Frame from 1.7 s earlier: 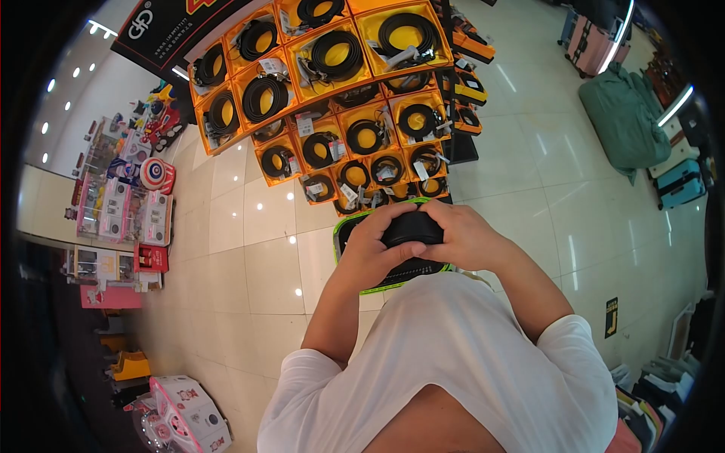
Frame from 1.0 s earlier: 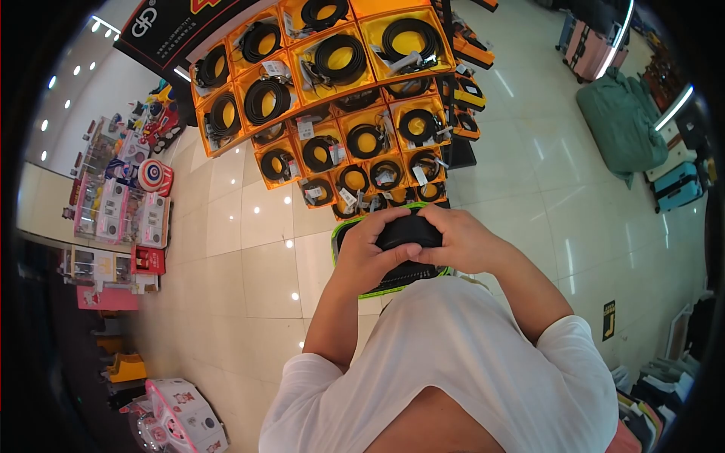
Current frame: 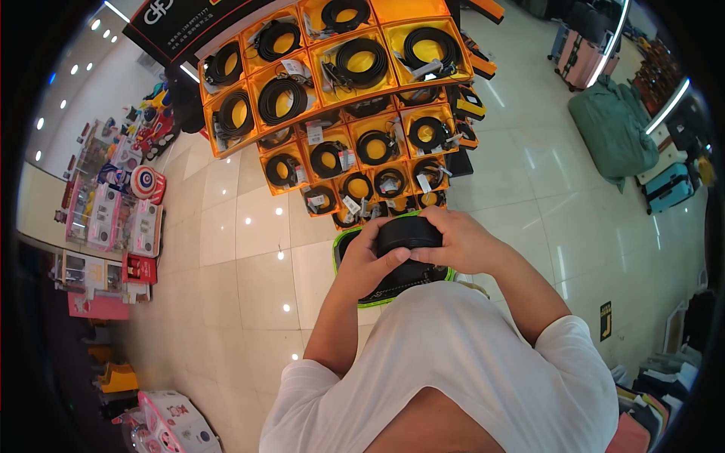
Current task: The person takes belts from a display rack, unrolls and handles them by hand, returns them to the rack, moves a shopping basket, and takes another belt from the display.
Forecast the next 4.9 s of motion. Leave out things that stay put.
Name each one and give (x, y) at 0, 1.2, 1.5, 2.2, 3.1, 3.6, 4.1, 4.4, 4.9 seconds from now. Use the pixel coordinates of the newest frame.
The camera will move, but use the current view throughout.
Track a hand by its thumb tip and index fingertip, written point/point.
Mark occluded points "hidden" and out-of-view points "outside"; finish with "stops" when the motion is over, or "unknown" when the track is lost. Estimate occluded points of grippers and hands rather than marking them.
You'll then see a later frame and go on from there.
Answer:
black leather belt: (409, 237) (419, 59) outside outside outside outside (396, 0) outside outside
left hand: (408, 250)/(399, 222) (396, 58)/(365, 43) outside (387, 10)/(385, 7) (377, 4)/(371, 5) (383, 5)/(370, 6) (393, 7)/(379, 2) (394, 13)/(380, 5) (398, 15)/(389, 16)
right hand: (414, 258)/(421, 229) (430, 63)/(429, 45) outside outside outside outside outside outside (444, 11)/(430, 2)

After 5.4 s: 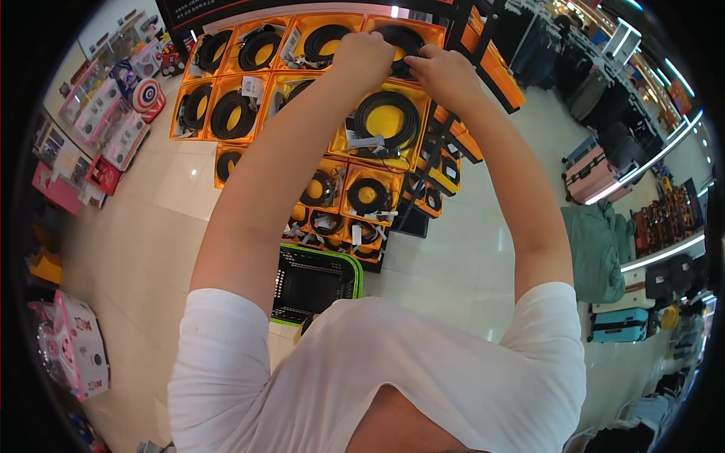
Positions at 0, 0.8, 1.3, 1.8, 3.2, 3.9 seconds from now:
left hand: (388, 67)/(382, 52) (388, 64)/(375, 55) (374, 75)/(371, 67) (358, 84)/(366, 67) (428, 60)/(429, 39) (308, 37)/(296, 29)
right hand: (418, 70)/(408, 60) (429, 70)/(410, 54) (439, 88)/(425, 73) (435, 87)/(422, 71) (435, 320)/(435, 314) (423, 336)/(423, 331)

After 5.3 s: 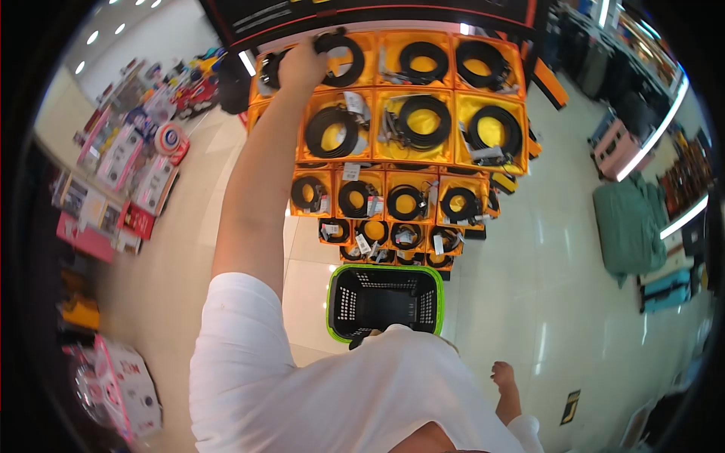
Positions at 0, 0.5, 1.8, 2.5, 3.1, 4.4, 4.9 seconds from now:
black leather belt: (338, 60) (400, 101) (491, 311) (501, 310) (494, 316) stops
left hand: (324, 55)/(311, 42) (379, 112)/(379, 80) (474, 302)/(492, 294) (477, 310)/(494, 282) (500, 320)/(488, 278) (488, 310)/(484, 289) (492, 338)/(480, 281)
right hand: (493, 368)/(492, 364) (510, 285)/(508, 279) (508, 318)/(521, 278) (501, 328)/(507, 290) (490, 333)/(503, 295) (481, 339)/(493, 305) (488, 336)/(499, 299)

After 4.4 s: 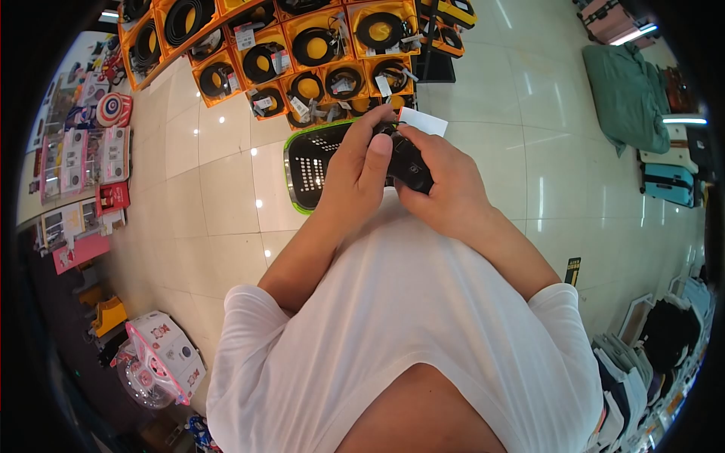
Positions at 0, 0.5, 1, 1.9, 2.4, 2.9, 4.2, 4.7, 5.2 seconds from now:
black leather belt: (402, 159) (402, 152) (399, 157) (390, 153) (383, 155) (388, 154) (397, 168) (399, 175) (378, 158)
left hand: (386, 136)/(387, 110) (407, 181)/(381, 102) (374, 159)/(374, 122) (368, 149)/(363, 120) (361, 153)/(354, 122) (365, 154)/(360, 121) (365, 162)/(365, 131) (371, 167)/(367, 134) (351, 148)/(346, 118)
right hand: (401, 184)/(403, 130) (406, 178)/(413, 121) (426, 145)/(413, 118) (426, 152)/(402, 114) (420, 153)/(392, 133) (415, 143)/(400, 139) (436, 127)/(417, 153) (426, 132)/(418, 156) (429, 131)/(424, 149)

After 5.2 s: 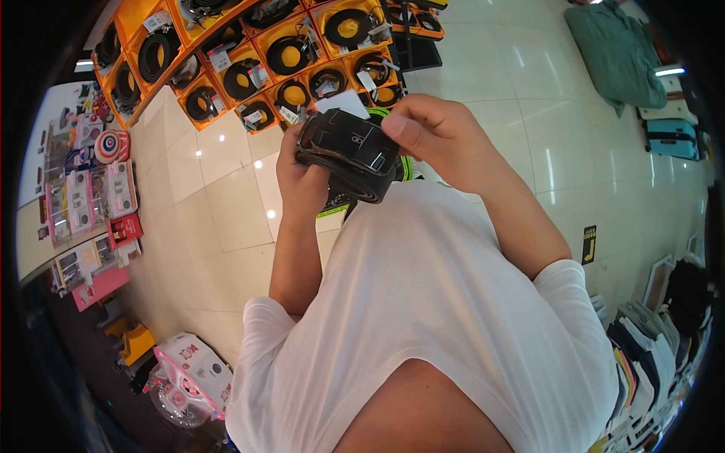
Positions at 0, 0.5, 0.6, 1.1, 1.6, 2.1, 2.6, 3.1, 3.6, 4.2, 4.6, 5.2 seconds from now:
black leather belt: (351, 154) (346, 150) (348, 150) (354, 148) (355, 149) (353, 146) (354, 151) (357, 146) (346, 144) (336, 145) (336, 165) (269, 195)
left hand: (327, 149)/(317, 120) (328, 147)/(317, 118) (329, 146)/(319, 119) (333, 148)/(325, 120) (340, 153)/(326, 120) (338, 148)/(324, 120) (334, 151)/(320, 121) (342, 157)/(332, 126) (309, 170)/(306, 139) (287, 172)/(279, 141) (305, 179)/(300, 143) (227, 205)/(217, 186)
right hand: (389, 117)/(391, 137) (390, 121)/(389, 138) (383, 124)/(384, 136) (388, 111)/(391, 131) (364, 140)/(387, 131) (376, 130)/(381, 125) (363, 138)/(379, 138) (366, 164)/(362, 109) (413, 145)/(399, 120) (444, 160)/(425, 126) (390, 185)/(376, 139) (314, 203)/(304, 177)

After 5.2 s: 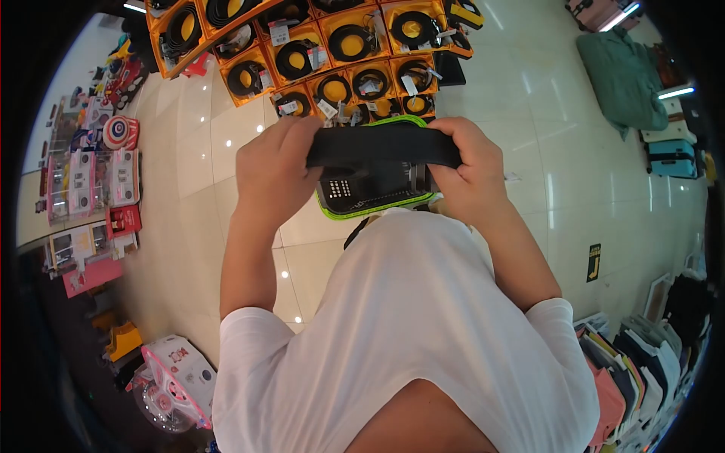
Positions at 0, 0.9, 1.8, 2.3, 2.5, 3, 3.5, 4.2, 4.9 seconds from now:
black leather belt: (379, 145) (310, 142) (304, 114) (323, 125) (324, 123) (386, 115) (363, 107) (404, 83) (371, 58)
left hand: (308, 157)/(316, 124) (252, 165)/(248, 131) (252, 159)/(244, 130) (236, 161)/(227, 135) (212, 166)/(201, 145) (310, 126)/(305, 94) (247, 124)/(232, 111) (315, 100)/(317, 52) (239, 79)/(226, 66)
right hand: (428, 161)/(431, 130) (356, 157)/(348, 120) (375, 135)/(367, 92) (421, 119)/(408, 90) (440, 126)/(431, 86) (438, 129)/(421, 73) (459, 128)/(448, 74) (456, 109)/(443, 31) (504, 87)/(492, 35)

